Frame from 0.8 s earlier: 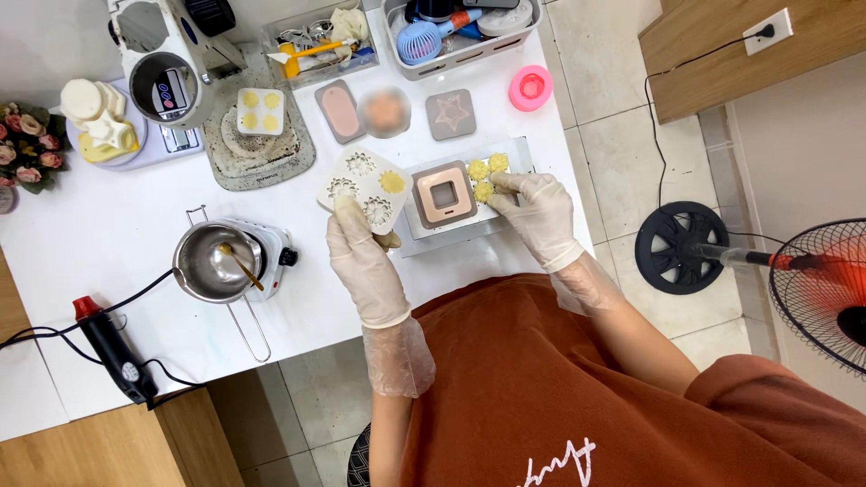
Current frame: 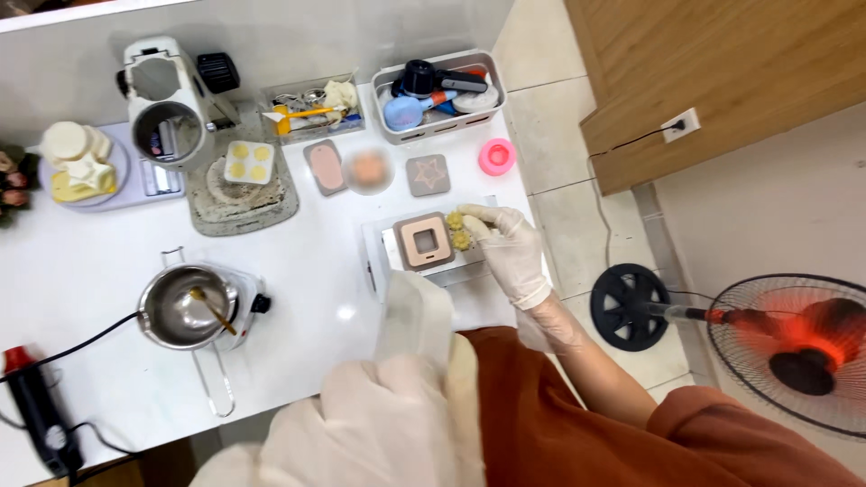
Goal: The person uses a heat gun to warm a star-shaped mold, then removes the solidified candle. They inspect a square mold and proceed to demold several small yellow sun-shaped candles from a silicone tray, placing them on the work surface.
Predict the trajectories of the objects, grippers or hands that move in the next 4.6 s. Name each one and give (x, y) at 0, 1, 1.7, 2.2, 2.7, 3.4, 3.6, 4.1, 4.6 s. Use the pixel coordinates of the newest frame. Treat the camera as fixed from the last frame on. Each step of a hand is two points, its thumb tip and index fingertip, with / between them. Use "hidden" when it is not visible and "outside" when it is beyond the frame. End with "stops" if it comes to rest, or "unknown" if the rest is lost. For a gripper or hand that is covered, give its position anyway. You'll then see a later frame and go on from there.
white silicone sun mold tray: (414, 319) (278, 198) (303, 113) (336, 153) (389, 352) (228, 363) (246, 361) (249, 368) (240, 394)
left hand: (448, 348)/(406, 360) (213, 196)/(258, 200) (265, 121)/(294, 94) (308, 148)/(338, 137) (342, 315)/(400, 284) (203, 317)/(219, 288) (237, 308)/(252, 281) (229, 326)/(250, 302) (184, 376)/(222, 332)
right hand: (467, 224)/(466, 209) (326, 120)/(300, 115) (365, 84)/(350, 69) (388, 134)/(375, 101) (438, 307)/(398, 274) (252, 410)/(265, 375) (263, 375)/(258, 347) (251, 373)/(242, 349) (237, 406)/(267, 340)

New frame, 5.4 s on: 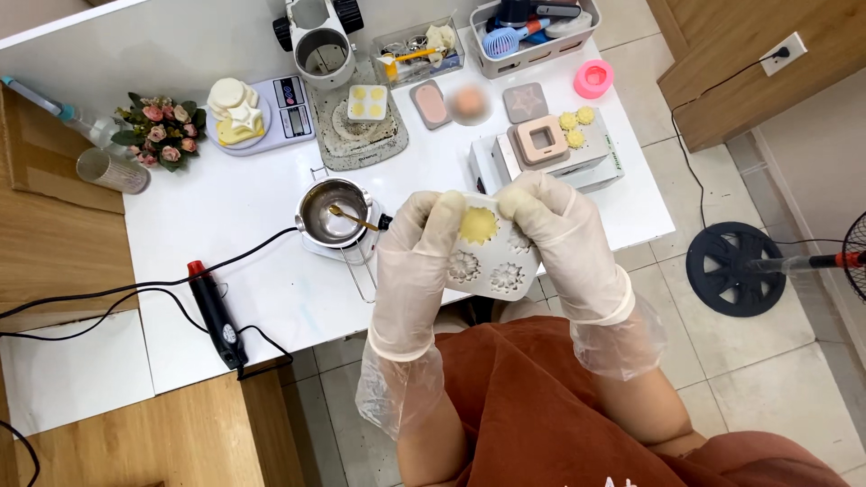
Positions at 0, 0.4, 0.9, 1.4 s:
white silicone sun mold tray: (487, 248) (499, 253) (518, 258) (486, 193)
left hand: (450, 200)/(461, 212) (447, 199)/(469, 203) (466, 206)/(476, 234) (438, 177)/(460, 177)
right hand: (511, 196)/(503, 209) (525, 188)/(506, 209) (520, 196)/(514, 210) (485, 202)/(505, 153)

